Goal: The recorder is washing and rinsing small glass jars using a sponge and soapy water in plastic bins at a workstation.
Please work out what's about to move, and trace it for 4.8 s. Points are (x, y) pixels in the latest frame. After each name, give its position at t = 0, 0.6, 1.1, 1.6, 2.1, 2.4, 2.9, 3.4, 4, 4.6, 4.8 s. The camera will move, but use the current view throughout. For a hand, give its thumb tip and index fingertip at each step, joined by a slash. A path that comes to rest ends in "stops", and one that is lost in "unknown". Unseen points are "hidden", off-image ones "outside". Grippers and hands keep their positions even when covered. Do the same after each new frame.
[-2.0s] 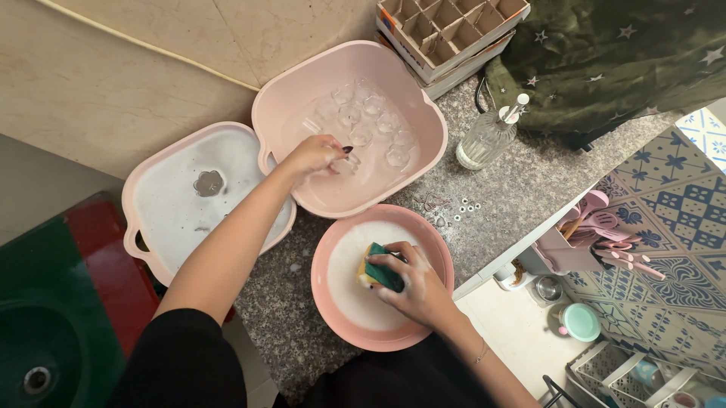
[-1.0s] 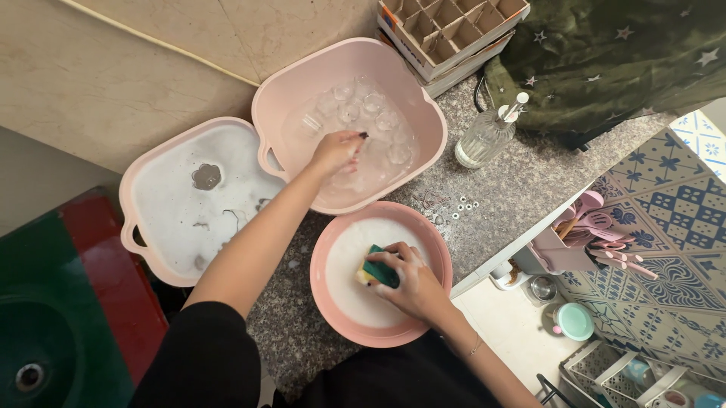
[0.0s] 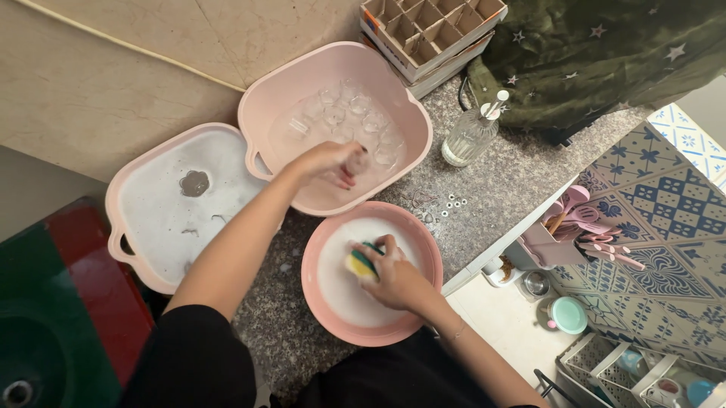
yellow and green sponge: (364, 262) (382, 251) (348, 284) (372, 277) (365, 283) (373, 262) (367, 258) (371, 261) (374, 259) (372, 255) (358, 271)
small glass jar: (354, 163) (318, 212) (331, 280) (346, 277) (349, 277) (351, 274) (348, 268) (350, 275) (347, 268) (344, 263) (343, 261)
left hand: (361, 154)/(358, 166) (327, 202)/(331, 200) (328, 247)/(338, 263) (336, 259)/(341, 260) (351, 256)/(347, 264) (343, 257)/(339, 256) (344, 256)/(341, 253) (345, 261)/(342, 255) (346, 259)/(340, 256) (342, 250)/(334, 245) (341, 247)/(341, 260)
right hand: (365, 283)/(353, 245) (384, 252)/(386, 224) (354, 306)/(342, 269) (367, 286)/(361, 264) (367, 277)/(367, 262) (360, 278)/(359, 266) (356, 272)/(354, 260) (363, 275)/(359, 258) (363, 266)/(358, 262) (360, 262)/(353, 261) (348, 275)/(352, 253)

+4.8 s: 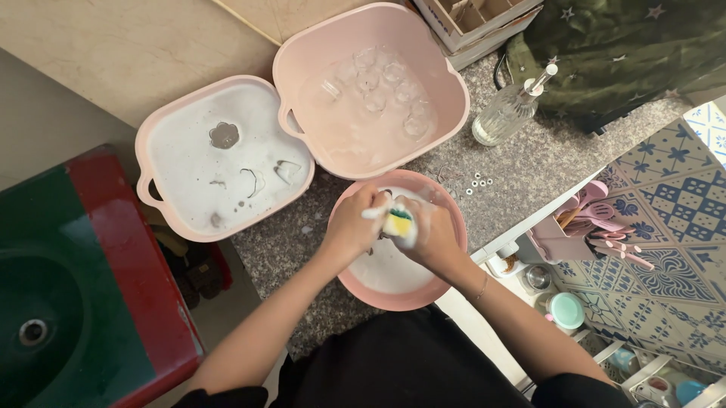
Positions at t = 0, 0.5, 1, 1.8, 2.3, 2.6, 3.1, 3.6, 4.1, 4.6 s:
yellow and green sponge: (398, 223) (399, 220) (411, 214) (413, 225) (407, 220) (385, 229) (377, 226) (380, 213) (393, 206) (397, 200)
small glass jar: (382, 213) (383, 211) (389, 219) (398, 223) (380, 223) (362, 200) hidden hidden hidden hidden
left hand: (383, 199)/(380, 213) (387, 193)/(379, 202) (381, 190)/(370, 192) (391, 215)/(389, 196) (408, 246)/(388, 211) (343, 193)/(364, 185) (365, 186)/(384, 179) (355, 189)/(376, 185) (352, 170)/(366, 172) (345, 156)/(366, 162)
right hand: (387, 226)/(394, 206) (390, 224)/(390, 200) (389, 214)/(382, 209) (392, 230)/(394, 238) (399, 236)/(394, 226) (387, 245)/(391, 214) (376, 246)/(374, 208) (364, 235)/(384, 181) (382, 220)/(375, 191) (390, 212)/(392, 178)

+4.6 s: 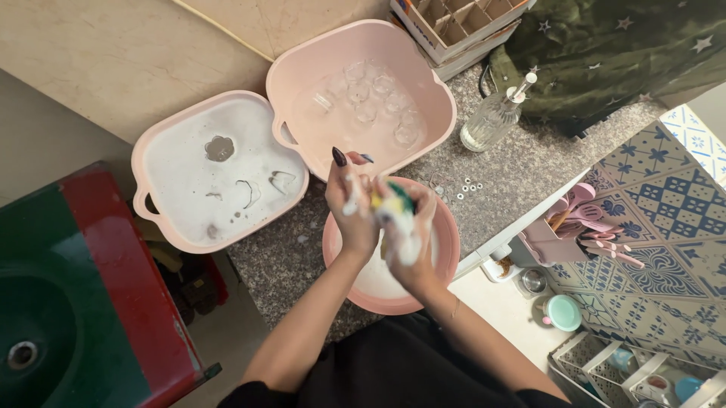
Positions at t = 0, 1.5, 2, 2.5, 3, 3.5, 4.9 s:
yellow and green sponge: (392, 205) (406, 218) (408, 217) (422, 205) (424, 202) (427, 207) (421, 204)
small glass jar: hidden (398, 211) (403, 213) (402, 201) (406, 193) hidden (408, 198)
left hand: (341, 164)/(361, 170) (387, 194)/(385, 159) (391, 183)/(390, 157) (396, 181)/(403, 152) (388, 164)/(405, 158) (409, 177)/(408, 145) (404, 167)/(418, 171)
right hand: (386, 217)/(387, 185) (403, 192)/(389, 193) (412, 193)/(396, 186) (415, 210)/(414, 180) (424, 208)/(421, 171) (421, 198)/(420, 168) (437, 176)/(411, 162)

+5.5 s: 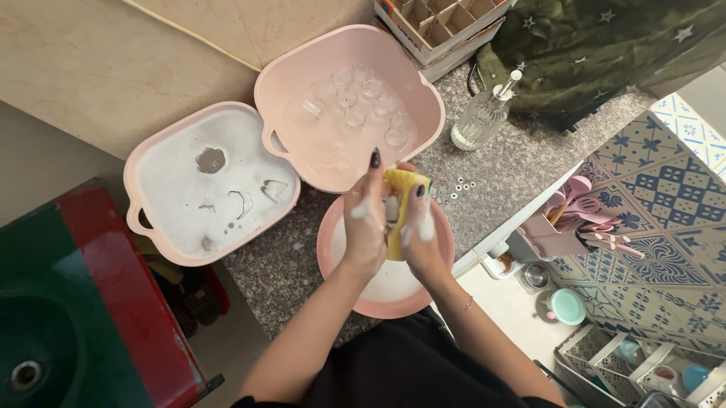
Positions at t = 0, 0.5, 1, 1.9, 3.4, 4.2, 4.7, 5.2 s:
yellow and green sponge: (404, 206) (397, 227) (400, 237) (396, 241) (372, 242) (380, 234) (392, 224) (376, 242)
small glass jar: (390, 209) (354, 219) (352, 235) (371, 228) (188, 177) stops
small glass jar: hidden hidden hidden hidden hidden (377, 118) (340, 186) (356, 235)
left hand: (375, 166)/(392, 193) (339, 195)/(351, 200) (344, 211)/(355, 214) (365, 201)/(383, 209) (361, 147)/(367, 130) (368, 108)/(374, 114) (337, 157)/(356, 152) (346, 211)/(367, 223)
right hand: (417, 187)/(400, 168) (387, 234)/(400, 203) (392, 236)/(394, 228) (377, 245)/(376, 219) (388, 228)/(385, 219) (391, 242)/(387, 220) (391, 243)/(403, 199) (384, 256)/(363, 228)

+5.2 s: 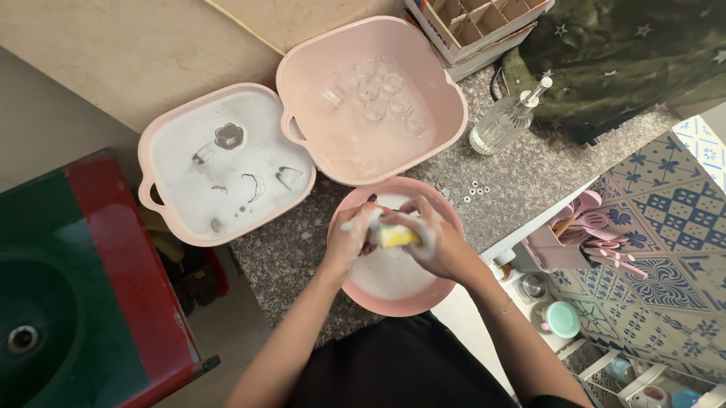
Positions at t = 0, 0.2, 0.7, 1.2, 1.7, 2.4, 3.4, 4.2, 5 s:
yellow and green sponge: (397, 236) (396, 225) (397, 240) (399, 244) (389, 227) (382, 218) (384, 210) (383, 201) (380, 206)
small glass jar: (375, 227) (379, 222) (383, 218) (382, 217) (369, 217) (373, 236) (372, 225) (372, 212) (365, 215)
left hand: (368, 202)/(387, 216) (374, 202)/(381, 212) (379, 199)/(376, 190) (385, 199)/(368, 199) (350, 198)/(367, 198) (360, 198)/(384, 201) (344, 196)/(377, 188) (347, 196)/(373, 187) (342, 190)/(368, 176)
right hand: (403, 251)/(385, 221) (396, 239)/(390, 204) (388, 232)/(388, 220) (381, 231)/(385, 210) (376, 253)/(385, 210) (390, 227)/(388, 207) (390, 218)/(385, 203) (390, 206)/(383, 190) (384, 211)/(379, 193)

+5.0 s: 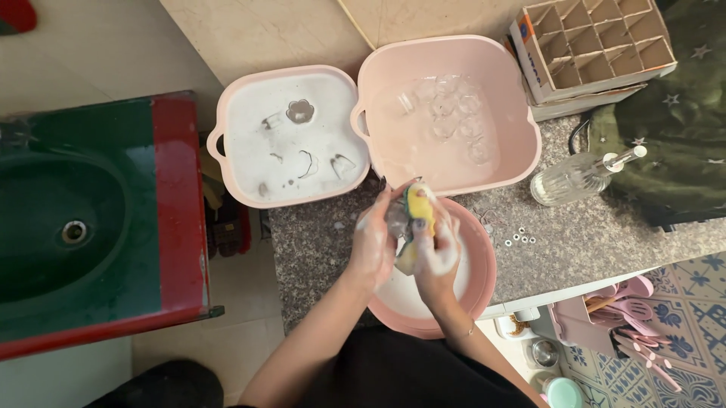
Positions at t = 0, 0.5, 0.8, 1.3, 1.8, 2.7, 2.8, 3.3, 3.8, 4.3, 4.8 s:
yellow and green sponge: (416, 218) (422, 231) (440, 242) (458, 245) (424, 224) (419, 226) (427, 223) (439, 209) (435, 204) (451, 202) (436, 233)
small glass jar: (398, 221) (401, 231) (394, 212) (396, 215) (412, 241) (402, 244) (409, 239) (420, 233) (418, 236) (426, 234) (410, 231)
left hand: (384, 189)/(414, 184) (392, 189)/(423, 189) (383, 190)/(403, 187) (385, 195)/(399, 196) (404, 220)/(419, 215) (397, 216)/(415, 217) (399, 222)/(417, 223) (408, 225)/(425, 225) (409, 216)/(430, 212) (420, 220)/(435, 210) (402, 214)/(422, 210)
right hand: (419, 223)/(419, 204) (421, 240)/(426, 218) (433, 258)/(460, 218) (457, 243)/(472, 227) (441, 229)/(430, 226) (407, 238)/(421, 208) (415, 229)/(426, 205) (425, 214)/(433, 197) (420, 215)/(439, 188) (434, 209)/(445, 189) (427, 247)/(453, 195)

